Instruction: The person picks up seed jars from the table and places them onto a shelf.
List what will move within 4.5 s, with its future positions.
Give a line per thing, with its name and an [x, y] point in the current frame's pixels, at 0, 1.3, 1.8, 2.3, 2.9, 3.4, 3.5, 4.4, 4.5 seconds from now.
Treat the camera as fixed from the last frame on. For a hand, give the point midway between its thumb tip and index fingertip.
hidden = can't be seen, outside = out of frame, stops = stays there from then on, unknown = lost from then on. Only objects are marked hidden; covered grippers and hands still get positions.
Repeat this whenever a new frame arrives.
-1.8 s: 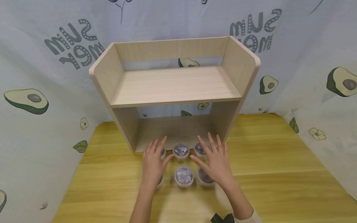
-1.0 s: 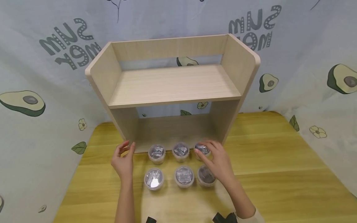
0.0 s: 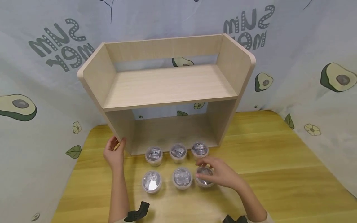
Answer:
clear seed jar with purple label: [205, 178] [205, 176] [205, 176] [205, 176] [206, 176] [207, 174] [207, 174] [211, 168] [210, 168]
right hand: [203, 172] [210, 179] [210, 179] [209, 179] [210, 177] [211, 176] [211, 176] [214, 170] [214, 169]

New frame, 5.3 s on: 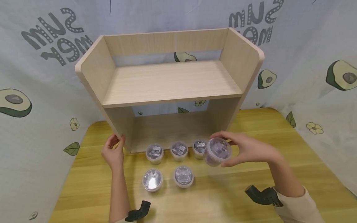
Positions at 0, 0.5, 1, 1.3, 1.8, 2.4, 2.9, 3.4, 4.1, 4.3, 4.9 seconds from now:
clear seed jar with purple label: [218, 152] [219, 143] [220, 129] [219, 122] [220, 110] [218, 91] [214, 81] [210, 74] stops
right hand: [224, 153] [225, 144] [225, 130] [224, 121] [225, 109] [224, 86] [218, 75] [216, 65] [217, 63] [217, 62] [219, 50]

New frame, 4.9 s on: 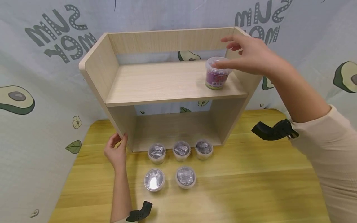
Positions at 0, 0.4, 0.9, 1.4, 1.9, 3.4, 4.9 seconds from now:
right hand: [226, 50] [226, 50] [219, 75] [213, 98] [207, 119] [189, 175] [189, 181]

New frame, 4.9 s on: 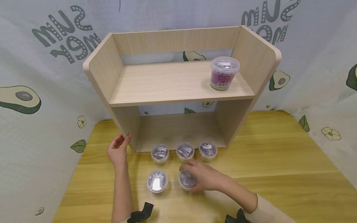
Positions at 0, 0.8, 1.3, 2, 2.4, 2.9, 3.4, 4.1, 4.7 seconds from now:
clear seed jar with purple label: [189, 180] [189, 179] [189, 180] [192, 176] [195, 172] [195, 165] [197, 154] [199, 141] [197, 131]
right hand: [192, 184] [192, 184] [192, 184] [194, 179] [197, 176] [198, 167] [200, 157] [201, 143] [200, 131]

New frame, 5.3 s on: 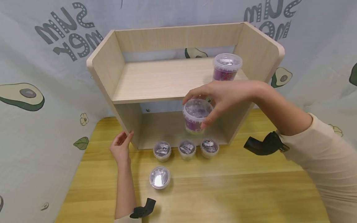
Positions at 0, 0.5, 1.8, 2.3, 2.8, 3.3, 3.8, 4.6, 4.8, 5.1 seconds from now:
clear seed jar with purple label: [197, 115] [198, 99] [189, 76] [187, 74] stops
right hand: [199, 115] [199, 96] [192, 68] [190, 65] [190, 63] [190, 51] [197, 46] [189, 82] [188, 91] [187, 108]

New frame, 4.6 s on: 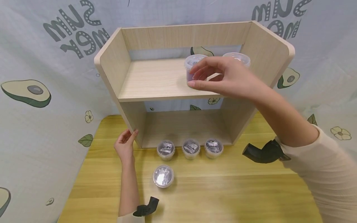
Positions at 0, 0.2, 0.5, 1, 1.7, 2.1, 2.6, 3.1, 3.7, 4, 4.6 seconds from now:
right hand: [198, 80] [196, 89] [195, 107] [189, 128] [183, 137] [180, 142] [171, 156] [165, 170] [163, 178] [162, 183] [160, 187]

